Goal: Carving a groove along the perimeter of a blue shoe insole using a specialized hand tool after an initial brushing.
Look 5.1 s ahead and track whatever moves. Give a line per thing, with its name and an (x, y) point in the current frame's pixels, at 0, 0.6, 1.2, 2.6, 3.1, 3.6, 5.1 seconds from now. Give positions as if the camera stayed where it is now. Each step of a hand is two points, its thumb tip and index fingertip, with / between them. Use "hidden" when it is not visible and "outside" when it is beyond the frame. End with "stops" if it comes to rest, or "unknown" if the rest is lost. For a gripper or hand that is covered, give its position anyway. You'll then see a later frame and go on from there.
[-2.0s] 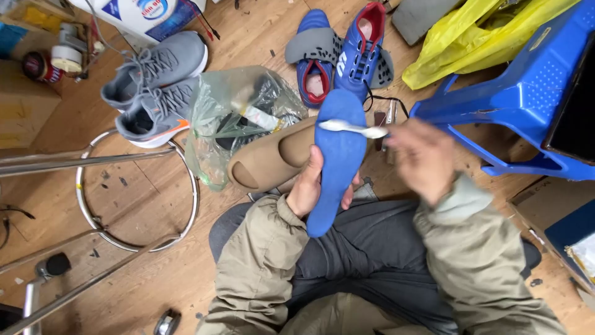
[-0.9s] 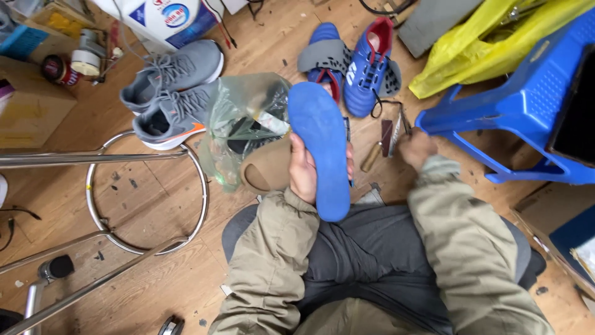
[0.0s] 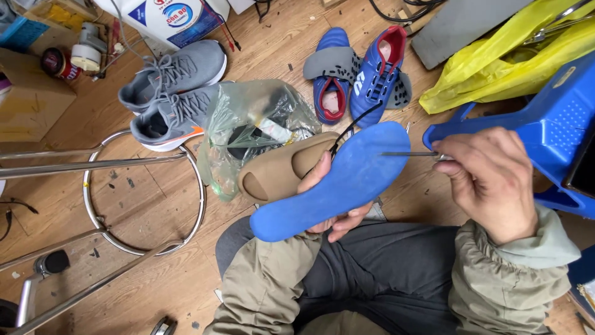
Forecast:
blue shoe insole: (337, 186) (325, 202) (329, 202) (339, 196) (359, 185) (368, 202) (366, 200)
wooden-handled grooving tool: (442, 156) (394, 181) (414, 168) (398, 181) (412, 184) (418, 188) (418, 193)
left hand: (319, 156)/(370, 176) (319, 166)/(354, 207) (317, 174)/(356, 204) (322, 183)/(361, 193) (327, 185)/(380, 172) (341, 188)/(380, 173) (336, 185)/(365, 148)
right hand: (435, 160)/(436, 149) (396, 185)/(389, 181) (414, 166)/(408, 165) (392, 187)/(391, 178) (402, 191)/(399, 174) (394, 191)/(383, 166) (405, 184)/(383, 185)

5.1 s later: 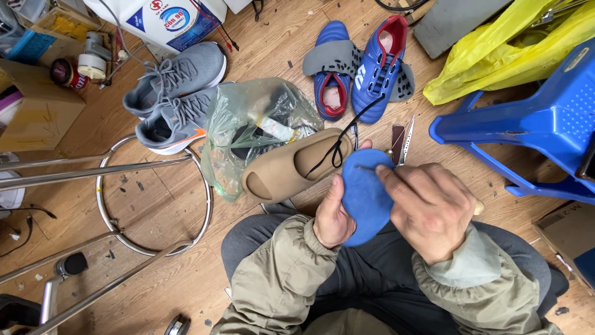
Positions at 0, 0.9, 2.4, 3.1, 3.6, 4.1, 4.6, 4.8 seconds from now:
wooden-handled grooving tool: (416, 187) (415, 189) (412, 188) (403, 194) (401, 196) (401, 199) (407, 189) (411, 183)
left hand: (335, 180)/(365, 143) (337, 183)/(369, 143) (336, 180)/(369, 145) (339, 178)/(365, 143) (339, 176)/(363, 141) (334, 172)/(359, 136) stops
right hand: (403, 178)/(381, 179) (387, 212)/(381, 187) (394, 186)/(380, 178) (384, 192)/(370, 185) (388, 191)/(370, 185) (377, 200)/(368, 190) (383, 198)/(377, 176) (396, 175)/(381, 167)

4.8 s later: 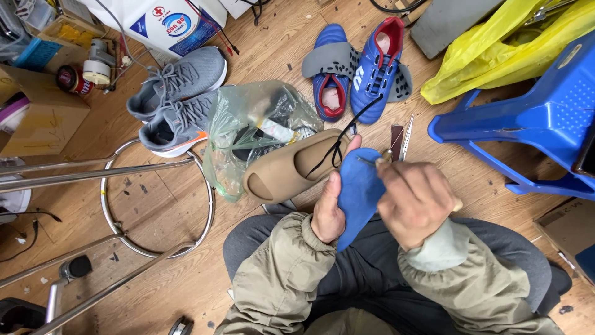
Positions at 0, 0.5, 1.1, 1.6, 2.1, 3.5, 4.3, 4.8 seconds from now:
blue shoe insole: (359, 194) (353, 194) (344, 192) (345, 193) (346, 194) (334, 189) (364, 164) (386, 153)
wooden-handled grooving tool: (407, 182) (403, 188) (411, 179) (414, 176) (412, 173) (398, 176) (405, 183) (418, 193)
left hand: (334, 176)/(355, 136) (325, 177)/(341, 136) (310, 169)/(332, 129) (315, 170)/(340, 132) (314, 172)/(339, 133) (307, 168)/(322, 127) (348, 177)/(350, 156) (359, 181)/(355, 154)
right hand: (393, 175)/(378, 168) (387, 185)/(374, 174) (397, 166)/(377, 169) (403, 168)/(380, 166) (399, 166)/(376, 165) (387, 165)/(377, 169) (379, 168)/(366, 164) (388, 176)/(374, 175)

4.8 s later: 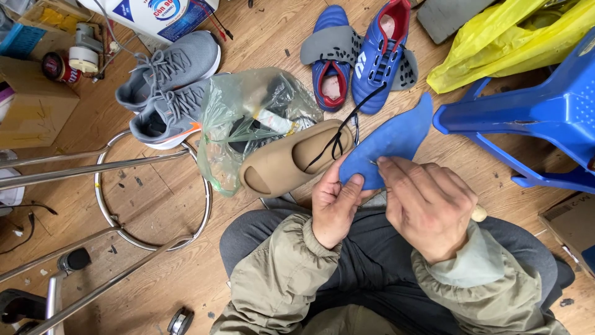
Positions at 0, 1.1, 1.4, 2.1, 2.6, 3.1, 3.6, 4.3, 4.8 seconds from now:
wooden-handled grooving tool: (425, 188) (410, 187) (410, 187) (411, 183) (408, 186) (406, 184) (406, 182) (412, 181) (415, 178)
right hand: (392, 169)/(377, 167) (379, 175)/(367, 176) (379, 176)/(370, 172) (384, 172)/(373, 171) (377, 175)/(370, 174) (381, 171)/(367, 170) (375, 173)/(367, 168) (384, 175)/(376, 166) (391, 168)/(374, 161)

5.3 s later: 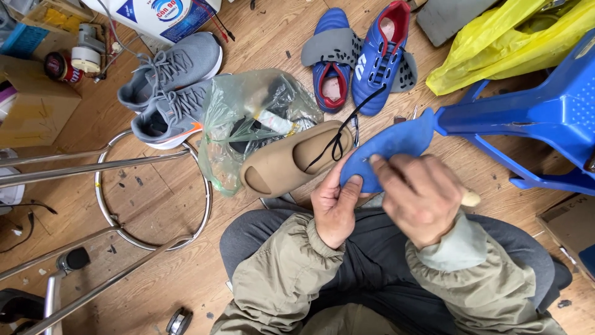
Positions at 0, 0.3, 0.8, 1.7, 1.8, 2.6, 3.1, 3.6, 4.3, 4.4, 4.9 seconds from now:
blue shoe insole: (390, 147) (390, 147) (396, 149) (405, 163) (398, 164) (379, 156) (384, 156) (387, 154) (395, 142) (400, 138) (397, 127)
wooden-handled grooving tool: (418, 180) (421, 177) (413, 187) (456, 173) (453, 175) (431, 166) (426, 175) (422, 180) (436, 169) (432, 173) (419, 169)
left hand: (359, 178)/(355, 151) (359, 178)/(357, 152) (358, 176)/(358, 149) (380, 172)/(399, 146) (375, 170)/(396, 142) (362, 166)/(377, 137) (358, 170)/(370, 141) (361, 169)/(370, 140) (365, 172)/(367, 148) (366, 173)/(366, 147) (372, 184)/(361, 141)
right hand: (392, 172)/(376, 165) (395, 169)/(377, 164) (387, 177)/(366, 177) (426, 148)/(415, 154) (423, 160)/(404, 159) (408, 147)/(389, 151) (399, 167)/(379, 160) (395, 174)/(377, 164) (408, 159)/(392, 151) (406, 163)/(388, 152) (397, 159)/(377, 155)

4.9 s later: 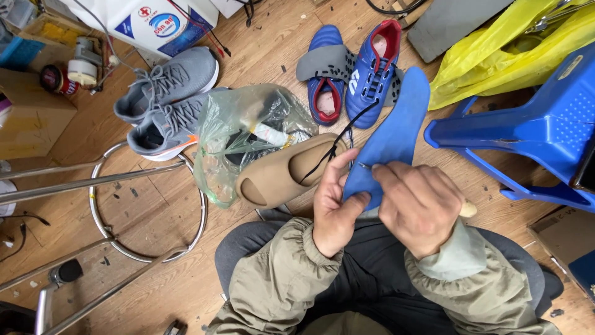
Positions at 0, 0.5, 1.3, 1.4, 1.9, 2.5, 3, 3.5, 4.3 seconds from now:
wooden-handled grooving tool: (415, 187) (427, 186) (417, 188) stops
left hand: (368, 198)/(356, 155) (364, 181)/(364, 153) (360, 178)/(362, 154) (362, 180)/(365, 155) (358, 177)/(361, 152) (358, 178)/(361, 154) (362, 176)/(364, 152) stops
right hand: (393, 178)/(372, 172) (406, 171)/(381, 168) (392, 183)/(373, 176) (397, 178)/(375, 171) (393, 181)/(370, 173) (389, 183)/(370, 174) (396, 180)/(371, 172) (398, 177)/(376, 172) (393, 181)/(376, 174)

